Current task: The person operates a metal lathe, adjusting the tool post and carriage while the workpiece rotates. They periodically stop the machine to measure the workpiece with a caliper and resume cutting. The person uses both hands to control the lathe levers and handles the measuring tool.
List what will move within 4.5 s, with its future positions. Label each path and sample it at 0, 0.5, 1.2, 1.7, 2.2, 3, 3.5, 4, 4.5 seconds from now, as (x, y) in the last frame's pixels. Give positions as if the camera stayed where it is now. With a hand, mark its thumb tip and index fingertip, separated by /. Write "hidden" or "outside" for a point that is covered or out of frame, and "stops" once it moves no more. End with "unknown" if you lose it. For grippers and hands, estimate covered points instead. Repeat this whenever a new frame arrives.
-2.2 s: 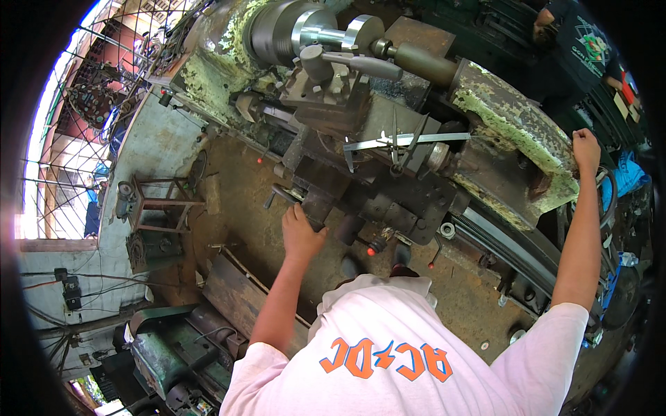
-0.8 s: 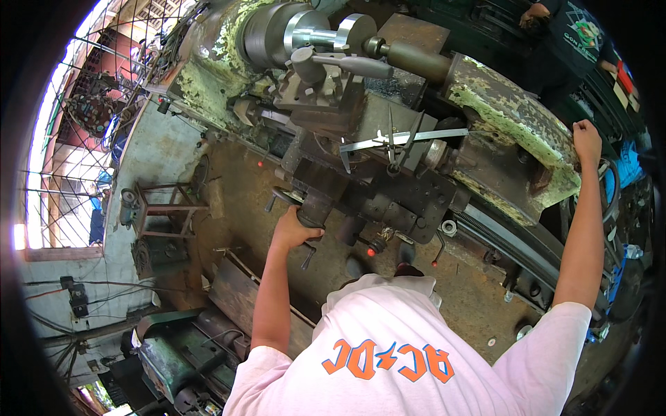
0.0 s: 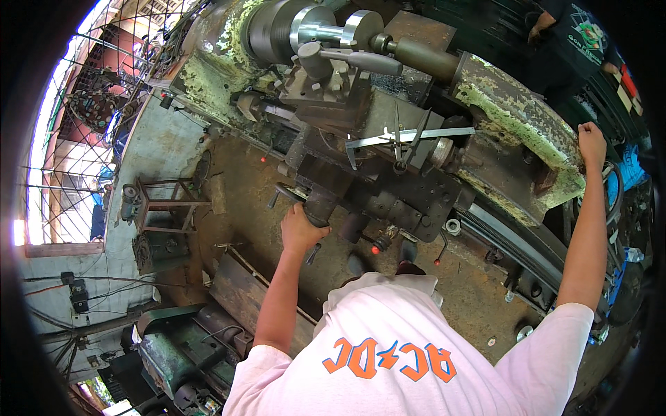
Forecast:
left hand: (327, 230)/(300, 205) (355, 275)/(349, 268) (369, 281)/(361, 281) (374, 290)/(367, 291) (378, 292)/(373, 293) (310, 207)/(291, 201) (335, 234)/(321, 220) (328, 245)/(331, 240) (319, 227)/(303, 205)

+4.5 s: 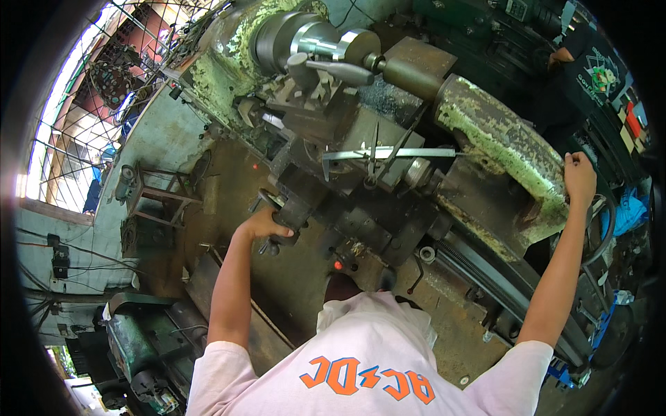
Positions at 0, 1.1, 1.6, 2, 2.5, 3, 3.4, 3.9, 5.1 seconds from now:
silver vernier caliper: (387, 153) (387, 153) (387, 153) (387, 153) (384, 153) (386, 154) (385, 156) (437, 170) (493, 209)
dark steel spring caliper: (380, 159) (380, 159) (380, 159) (380, 159) (380, 159) (380, 159) (382, 164) (429, 175) (490, 218)
left hand: (291, 236)/(281, 213) (298, 237)/(275, 211) (298, 236)/(273, 209) (299, 236)/(273, 211) (302, 237)/(274, 210) (311, 223)/(288, 202) (374, 175)/(375, 179) (415, 194)/(416, 193) (487, 234)/(481, 231)
right hand: (569, 155)/(573, 159) (568, 154)/(573, 158) (567, 154)/(572, 158) (517, 149)/(520, 140) (450, 159)/(444, 152) (452, 163)/(447, 155) (453, 164)/(448, 156) (499, 210)/(499, 197) (524, 249)/(528, 243)

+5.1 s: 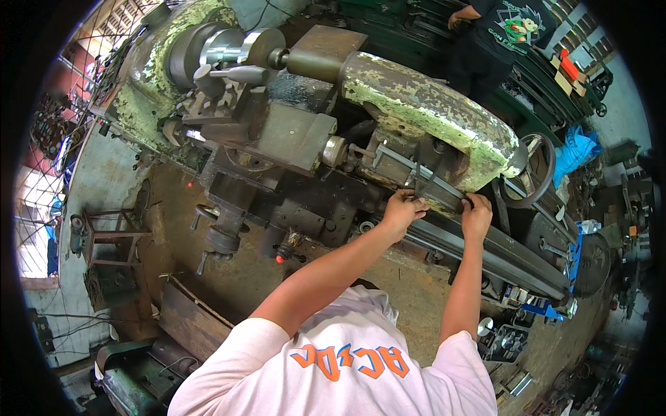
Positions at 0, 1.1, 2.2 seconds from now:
left hand: (422, 196)/(416, 194) (424, 199)/(421, 200) (206, 240)/(198, 237)
right hand: (466, 203)/(469, 195) (441, 208)/(445, 203) (430, 150)/(434, 145)

